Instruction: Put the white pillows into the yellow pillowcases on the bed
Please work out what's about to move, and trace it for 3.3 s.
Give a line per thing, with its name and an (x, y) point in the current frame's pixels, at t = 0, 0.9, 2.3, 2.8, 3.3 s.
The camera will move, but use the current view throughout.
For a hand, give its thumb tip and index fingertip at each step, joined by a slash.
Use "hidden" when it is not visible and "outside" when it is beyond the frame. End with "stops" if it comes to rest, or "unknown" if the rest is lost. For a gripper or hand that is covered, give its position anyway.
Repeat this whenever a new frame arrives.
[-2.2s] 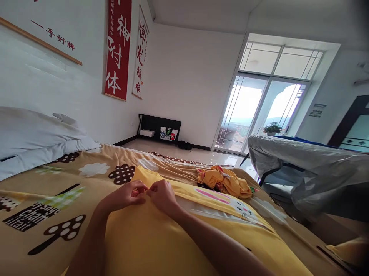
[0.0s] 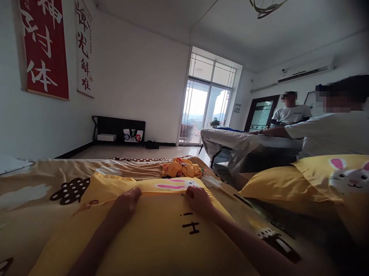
pillow in yellow rabbit pillowcase: (159, 228) (159, 226) (149, 222) (155, 228) (156, 229)
left hand: (141, 192)/(139, 201) (131, 200)/(133, 202) unknown
right hand: (188, 194)/(187, 199) (219, 190)/(220, 194) (203, 198)/(200, 198) (196, 192)/(198, 191) (196, 195)/(193, 194)

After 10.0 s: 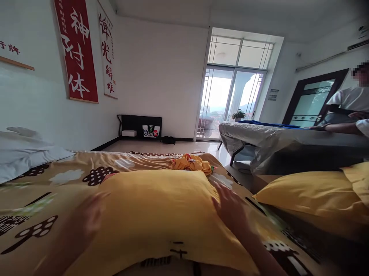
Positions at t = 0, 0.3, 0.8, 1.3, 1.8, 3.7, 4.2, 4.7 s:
pillow in yellow rabbit pillowcase: (159, 215) (161, 217) (161, 217) (161, 217) (161, 217) (159, 198) (160, 199) (161, 200)
left hand: (105, 205)/(112, 189) (161, 191)/(162, 182) (135, 201)/(133, 188) (131, 202)/(129, 189) (115, 214)/(115, 199) unknown
right hand: (215, 196)/(214, 184) (162, 194)/(162, 185) (202, 200)/(203, 189) (151, 208)/(153, 192) (208, 210)/(207, 198) (173, 174)/(172, 175) unknown

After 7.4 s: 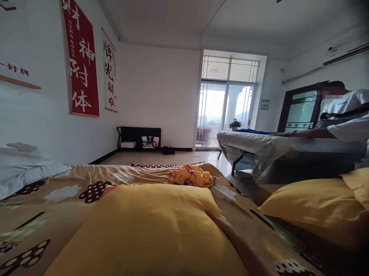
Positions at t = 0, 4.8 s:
orange-yellow empty rabbit pillowcase: (193, 176) (182, 206)

